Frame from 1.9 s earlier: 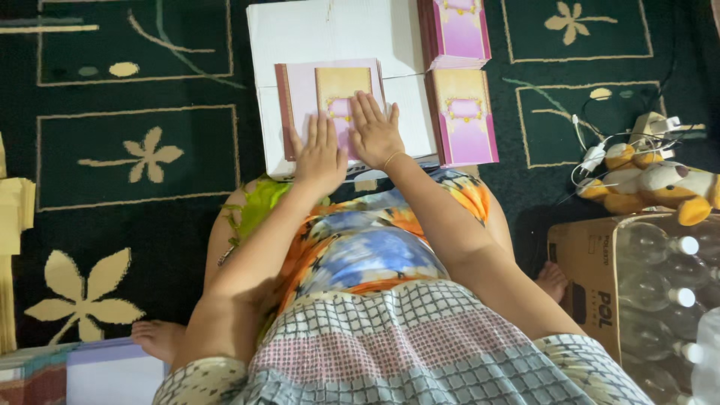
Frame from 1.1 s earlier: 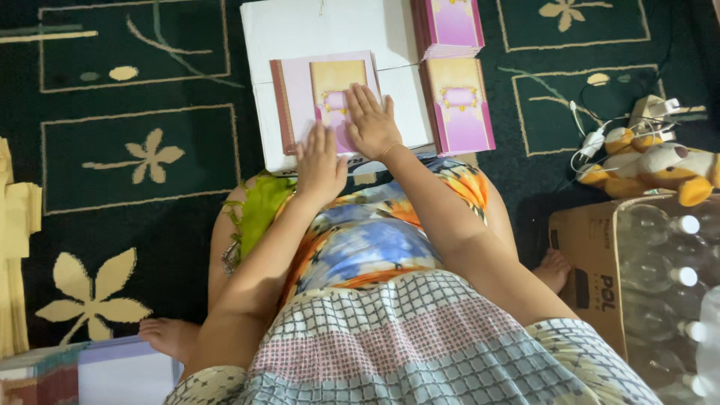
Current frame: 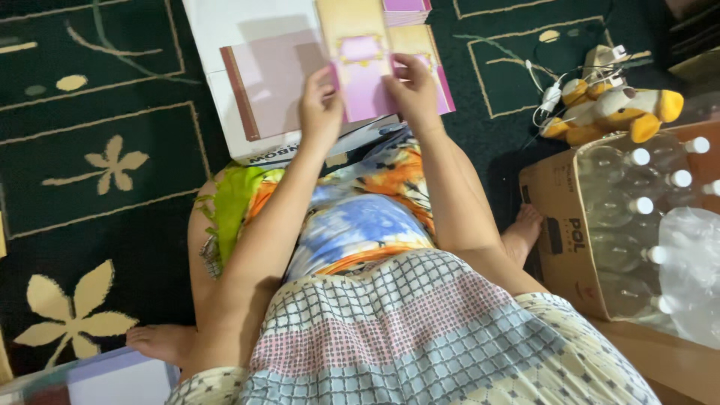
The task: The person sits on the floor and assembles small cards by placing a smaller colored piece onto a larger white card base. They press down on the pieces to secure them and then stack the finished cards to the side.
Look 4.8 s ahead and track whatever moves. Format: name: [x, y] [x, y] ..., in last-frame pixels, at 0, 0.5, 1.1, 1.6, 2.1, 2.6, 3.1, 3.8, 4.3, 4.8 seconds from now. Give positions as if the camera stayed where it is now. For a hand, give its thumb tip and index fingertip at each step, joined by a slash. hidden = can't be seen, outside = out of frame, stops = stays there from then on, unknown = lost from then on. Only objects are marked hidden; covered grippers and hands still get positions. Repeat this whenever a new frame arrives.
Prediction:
pink and gold card: [360, 56] [412, 68] stops
pink and gold card: [276, 84] [276, 84] [276, 84] [276, 84] [276, 84] [276, 84] [276, 84] [276, 84] [264, 67] [273, 73]
left hand: [338, 93]/[328, 69] [396, 100]/[390, 81] [396, 103]/[386, 80] [262, 70]/[245, 52] [270, 96]/[237, 68] [269, 96]/[236, 68] [273, 98]/[237, 68] [272, 106]/[234, 66] [272, 103]/[235, 67] [269, 100]/[235, 66]
right hand: [388, 78]/[393, 58] [429, 84]/[438, 66] [431, 84]/[439, 65] [362, 43]/[364, 18] [300, 83]/[307, 55] [299, 84]/[307, 56] [299, 83]/[307, 57] [302, 85]/[312, 55] [330, 78]/[336, 34] [345, 84]/[327, 48]

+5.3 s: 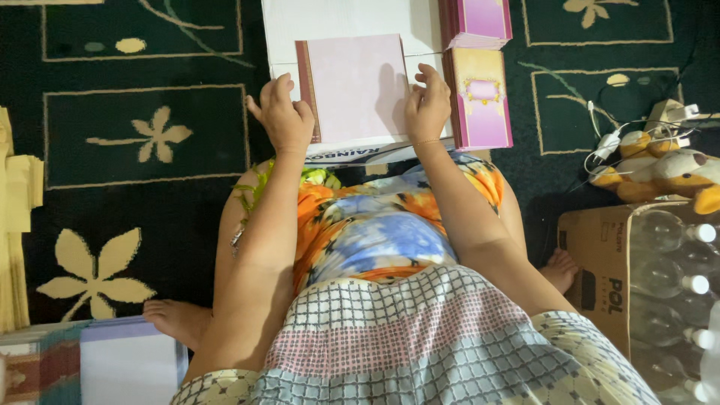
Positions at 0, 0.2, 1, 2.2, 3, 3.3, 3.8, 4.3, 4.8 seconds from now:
left hand: [295, 105]/[294, 80] [298, 105]/[300, 85] [302, 104]/[306, 92] [336, 104]/[323, 72] stops
right hand: [423, 96]/[420, 68] [421, 99]/[420, 70] [377, 109]/[380, 100] [357, 129]/[367, 97] [342, 67]/[359, 40] [348, 103]/[361, 73] [344, 64]/[359, 39] [353, 126]/[367, 98] [348, 121]/[357, 90]

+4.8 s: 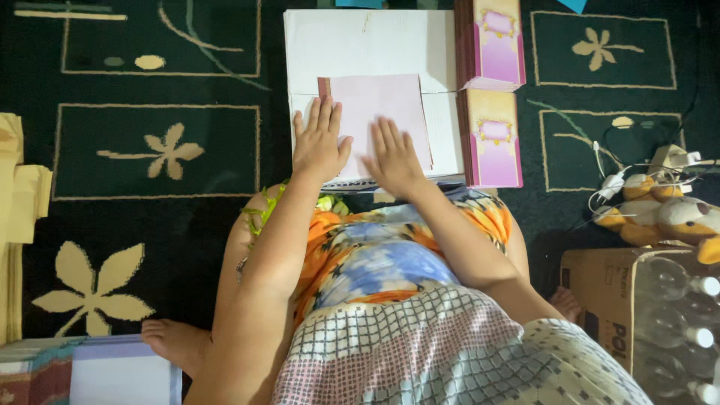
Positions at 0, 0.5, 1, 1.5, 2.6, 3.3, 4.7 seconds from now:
left hand: [351, 139]/[339, 106] [352, 140]/[339, 107] [352, 140]/[340, 108] [353, 139]/[340, 106] [349, 142]/[327, 97] [325, 124]/[308, 96] [374, 134]/[363, 99]
right hand: [363, 156]/[373, 125] [362, 108]/[376, 82] [362, 110]/[376, 84] [363, 110]/[378, 82] [368, 111]/[377, 89] [404, 128]/[410, 115] [382, 146]/[393, 119]

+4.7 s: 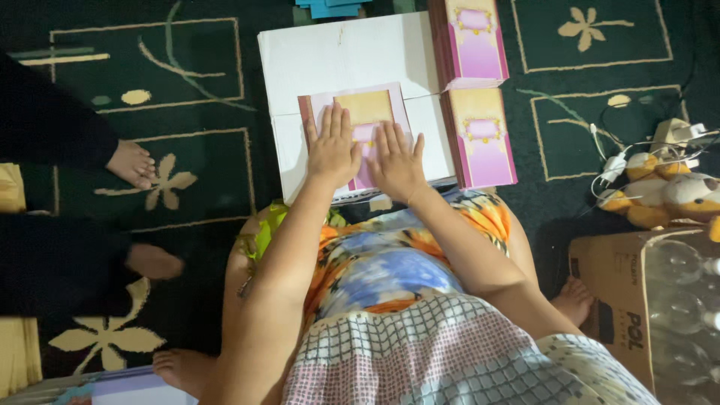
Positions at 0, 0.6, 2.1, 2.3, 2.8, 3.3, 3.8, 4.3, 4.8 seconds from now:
pink and gold card: [366, 135] [365, 137] [365, 139] [364, 135] [366, 134] [366, 138] [370, 134] [432, 136] [480, 135]
left hand: [360, 146]/[346, 113] [360, 146]/[345, 113] [358, 144]/[341, 111] [360, 139]/[342, 109] [360, 117]/[339, 89] [371, 188]/[353, 157] [351, 142]/[333, 118] [410, 149]/[400, 129] [465, 149]/[454, 127]
right hand: [369, 158]/[378, 129] [370, 166]/[384, 135] [357, 191]/[362, 157] [364, 138]/[372, 109] [367, 142]/[374, 113] [367, 140]/[375, 112] [382, 145]/[382, 117] [447, 139]/[464, 109] [489, 136]/[505, 114]

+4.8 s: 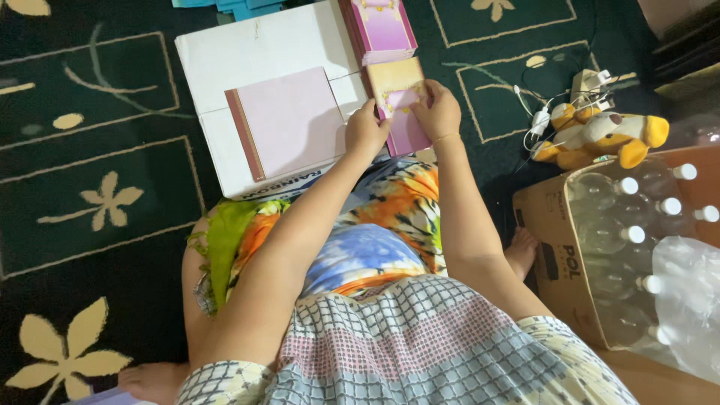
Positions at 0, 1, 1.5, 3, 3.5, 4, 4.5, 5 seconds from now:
left hand: [391, 120]/[379, 101] [270, 138]/[248, 118] [273, 141]/[244, 119] [269, 139]/[241, 117] [256, 137]/[222, 110] [243, 126]/[224, 112] [290, 124]/[294, 115] [291, 137]/[273, 107]
right hand: [412, 105]/[423, 82] [291, 154]/[288, 126] [287, 142]/[291, 110] [297, 156]/[291, 129] [318, 122]/[323, 95] [319, 115]/[321, 98] [328, 135]/[322, 124] [327, 117]/[317, 100]

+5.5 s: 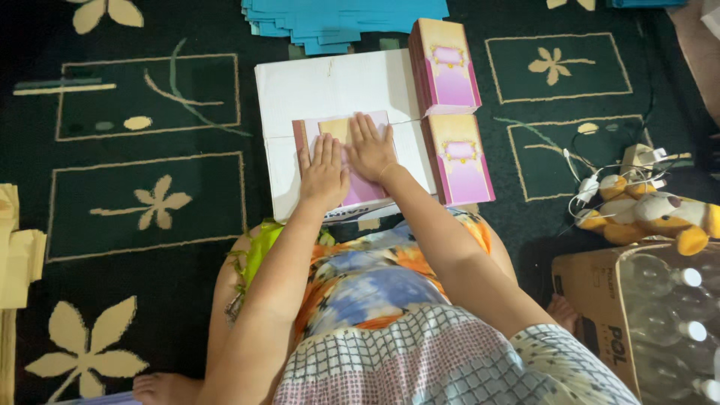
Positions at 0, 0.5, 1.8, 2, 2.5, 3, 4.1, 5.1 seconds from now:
left hand: [348, 171]/[337, 143] [348, 172]/[336, 142] [347, 170]/[336, 140] [347, 169]/[335, 138] [346, 165]/[334, 136] [345, 165]/[329, 140] [341, 158]/[328, 131] [335, 159]/[329, 134]
right hand: [346, 144]/[352, 120] [359, 191]/[361, 163] [346, 142]/[353, 118] [345, 143]/[352, 118] [345, 140]/[351, 116] [345, 140]/[351, 116] [347, 140]/[354, 116] [367, 136]/[369, 119]

